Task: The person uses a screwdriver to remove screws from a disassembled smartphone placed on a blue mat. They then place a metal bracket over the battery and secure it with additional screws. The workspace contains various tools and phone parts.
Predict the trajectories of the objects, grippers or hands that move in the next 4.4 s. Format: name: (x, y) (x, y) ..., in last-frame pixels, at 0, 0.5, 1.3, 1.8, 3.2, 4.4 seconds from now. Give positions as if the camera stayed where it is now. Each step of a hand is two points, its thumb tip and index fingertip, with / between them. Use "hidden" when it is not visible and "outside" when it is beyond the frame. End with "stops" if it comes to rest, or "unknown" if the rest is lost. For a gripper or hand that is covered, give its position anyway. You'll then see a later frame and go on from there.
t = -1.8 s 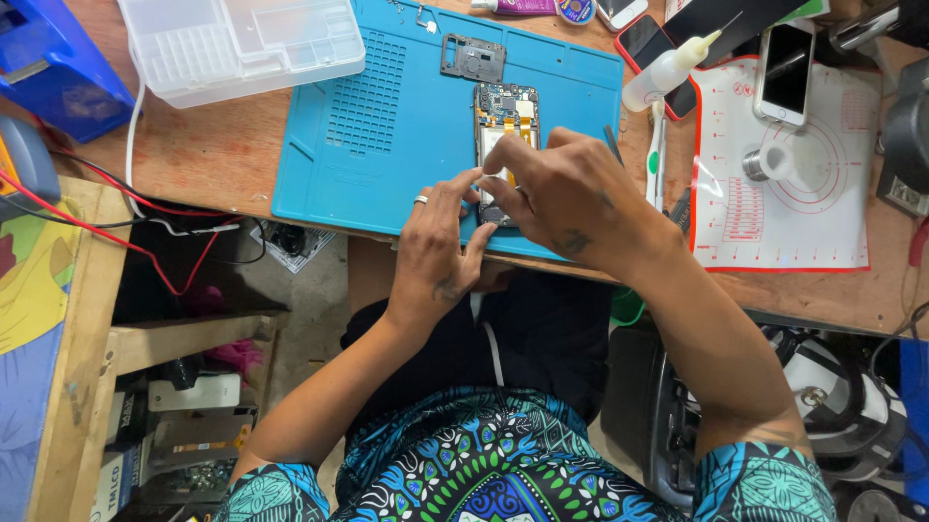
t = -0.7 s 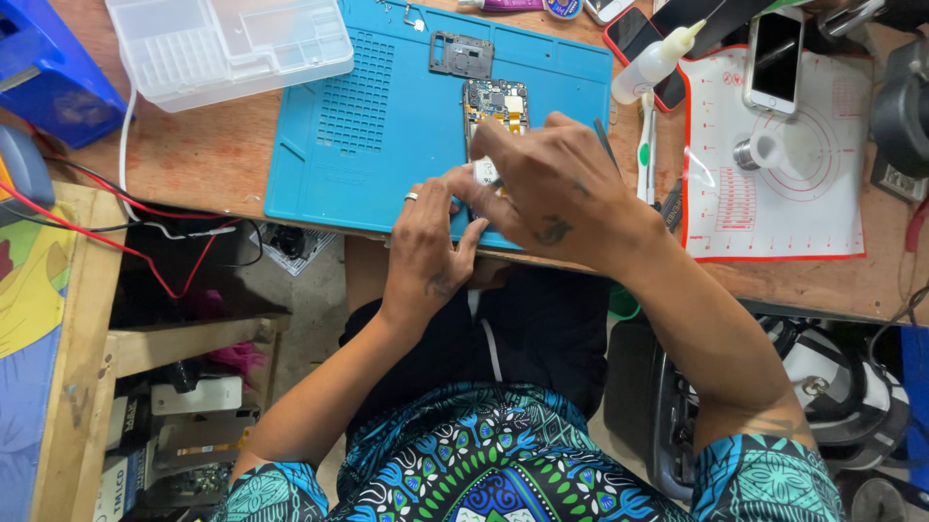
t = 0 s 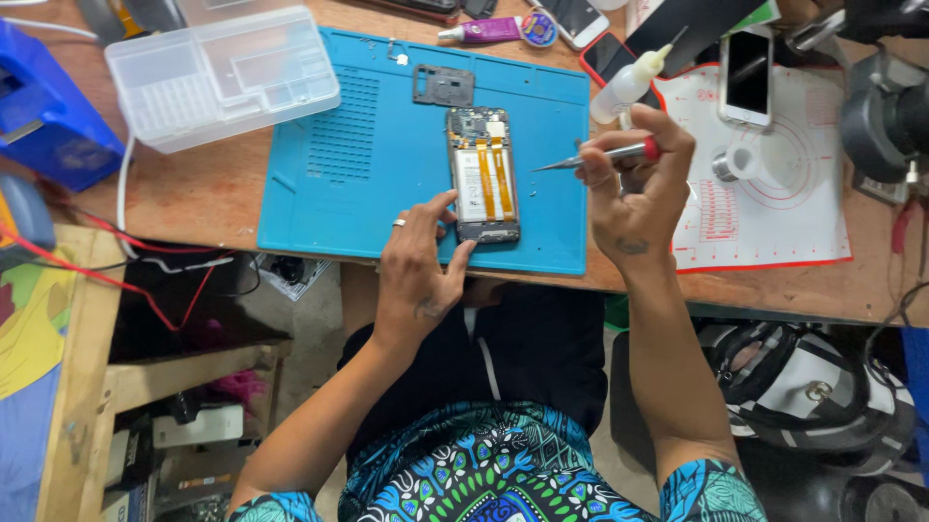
silver precision screwdriver with red cap: (598, 157) (594, 175) (558, 210) (546, 211) (503, 187) (497, 201)
left hand: (469, 246)/(453, 192) (470, 245)/(451, 193) (474, 242)/(458, 210) (472, 242)/(456, 213) (471, 240)/(457, 214) (473, 239)/(462, 220)
right hand: (582, 156)/(630, 121) (585, 170)/(624, 140) (553, 209)/(583, 174) (542, 210)/(567, 174) (484, 193)/(499, 168) (480, 199)/(496, 185)

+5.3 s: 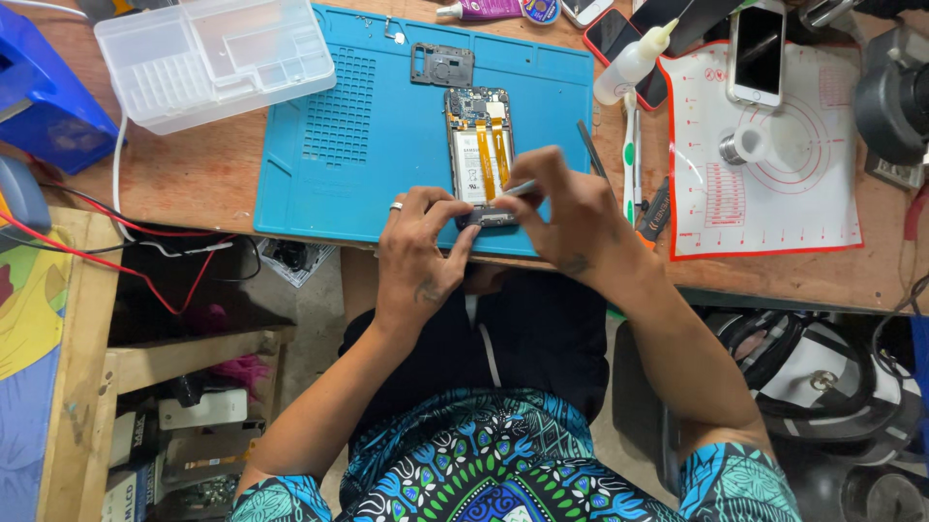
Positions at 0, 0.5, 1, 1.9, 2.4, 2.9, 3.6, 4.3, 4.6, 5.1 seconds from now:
silver precision screwdriver with red cap: (518, 190) (603, 180) (601, 181) (574, 190) (574, 190) (576, 191) (526, 181) (529, 182) (529, 181) (521, 190)
right hand: (501, 197)/(528, 167) (586, 176)/(629, 156) (584, 178)/(631, 157) (558, 185)/(590, 166) (559, 185)/(590, 165) (559, 185)/(591, 163) (512, 188)/(524, 156) (498, 188)/(525, 158) (499, 190)/(527, 164) (502, 202)/(518, 170)

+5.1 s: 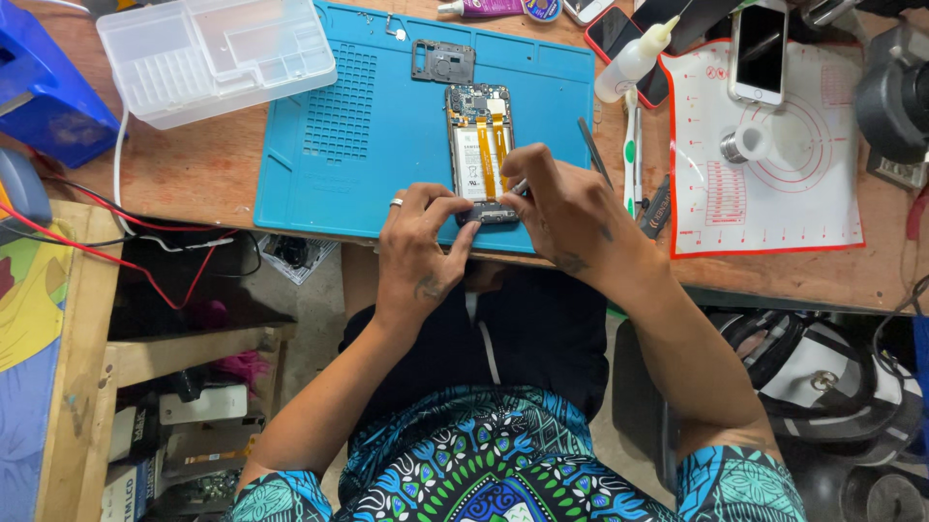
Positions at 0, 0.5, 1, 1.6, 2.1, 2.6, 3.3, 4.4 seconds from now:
silver precision screwdriver with red cap: (520, 187) (610, 171) (599, 180) (588, 197) (595, 196) (589, 197) (588, 200) (581, 198)
left hand: (475, 225)/(463, 208) (476, 225)/(465, 207) (475, 224)/(466, 207) (475, 225)/(464, 206) (526, 230)/(518, 202) (519, 221)/(511, 219) (513, 221)/(504, 221) (495, 220)/(488, 207)
right hand: (501, 198)/(517, 167) (585, 163)/(640, 144) (580, 176)/(626, 158) (579, 197)/(623, 167) (592, 198)/(629, 161) (585, 199)/(619, 160) (577, 204)/(612, 165) (562, 199)/(607, 155)

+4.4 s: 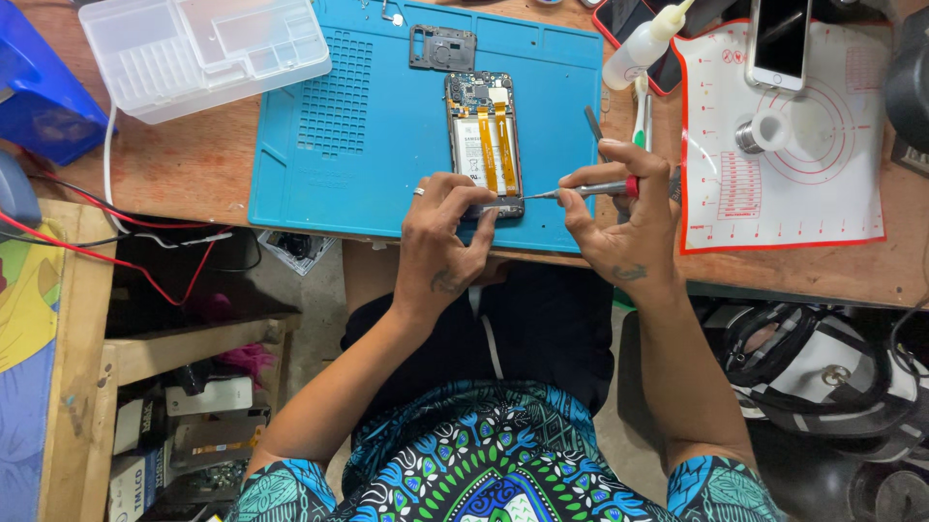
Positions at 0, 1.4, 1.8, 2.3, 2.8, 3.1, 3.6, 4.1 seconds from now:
silver precision screwdriver with red cap: (585, 190) (543, 182) (550, 180) (549, 178) (548, 176) (570, 168) (556, 180) (568, 148)
left hand: (496, 213)/(488, 200) (487, 213)/(484, 206) (490, 213)/(484, 205) (489, 213)/(483, 208) (488, 214)/(483, 210) (488, 223)/(486, 213) (487, 236)/(488, 211) (482, 176)/(478, 158)
right hand: (565, 191)/(612, 145) (526, 170)/(541, 151) (517, 181)/(537, 158) (519, 181)/(542, 166) (543, 158)/(559, 148) (538, 171)/(561, 164) (521, 195)/(557, 198) (536, 148)/(543, 137)

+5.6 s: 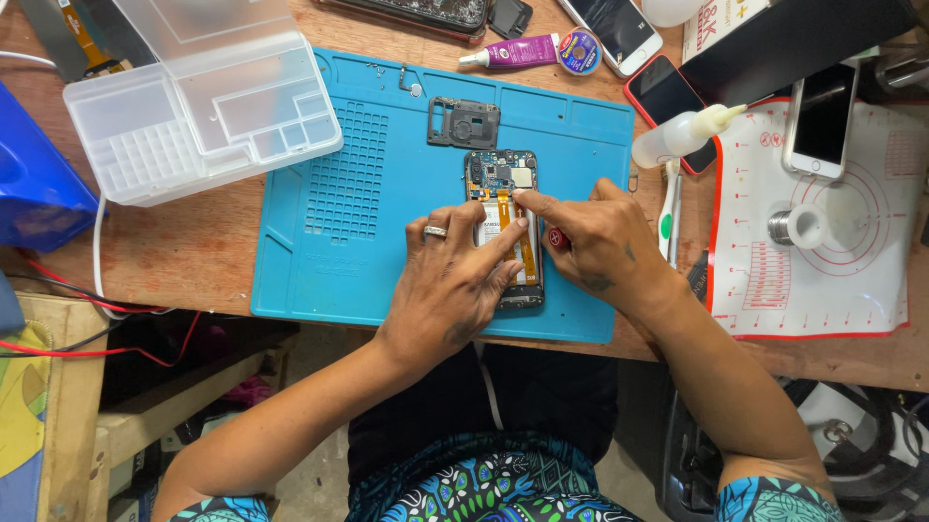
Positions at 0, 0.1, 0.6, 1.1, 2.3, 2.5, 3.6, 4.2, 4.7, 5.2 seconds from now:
silver precision screwdriver with red cap: (557, 238) (557, 236) (562, 237) (563, 237) (560, 240) (564, 242) (540, 244) (538, 241) stops
left hand: (517, 270)/(524, 221) (516, 270)/(523, 220) (517, 274)/(522, 223) (517, 271)/(521, 223) (510, 268)/(510, 222) (503, 260)/(496, 215) (502, 257)/(503, 209) (498, 258)/(499, 210) (493, 255)/(491, 216) (490, 248)/(483, 202)
right hand: (547, 232)/(517, 196) (544, 231)/(520, 192) (552, 228)/(523, 193) (554, 229)/(522, 193) (550, 229)/(523, 193) (552, 224)/(526, 191) (531, 231)/(507, 195) (527, 228)/(497, 195) (519, 228)/(497, 195) (530, 231)/(498, 197)

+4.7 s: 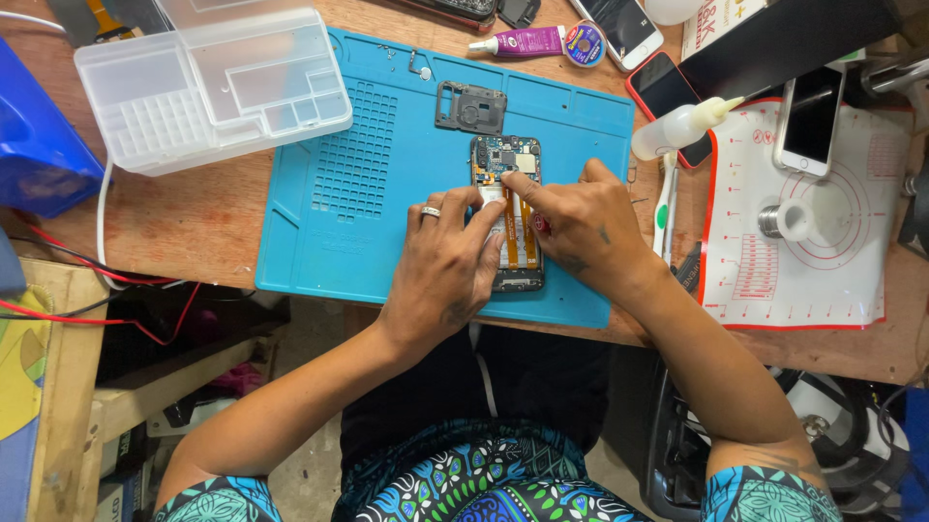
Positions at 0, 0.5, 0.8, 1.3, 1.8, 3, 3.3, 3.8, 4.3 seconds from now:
silver precision screwdriver with red cap: (541, 223) (548, 222) (546, 222) (546, 224) (539, 224) (543, 219) (539, 218) (608, 194) (540, 213)
left hand: (500, 238)/(499, 200) (497, 232)/(492, 185) (488, 227)/(487, 187) (488, 222)/(487, 183) (483, 225)/(489, 182) (469, 224)/(472, 191) (470, 222)/(475, 194) (470, 225)/(475, 200) (472, 223)/(478, 189)

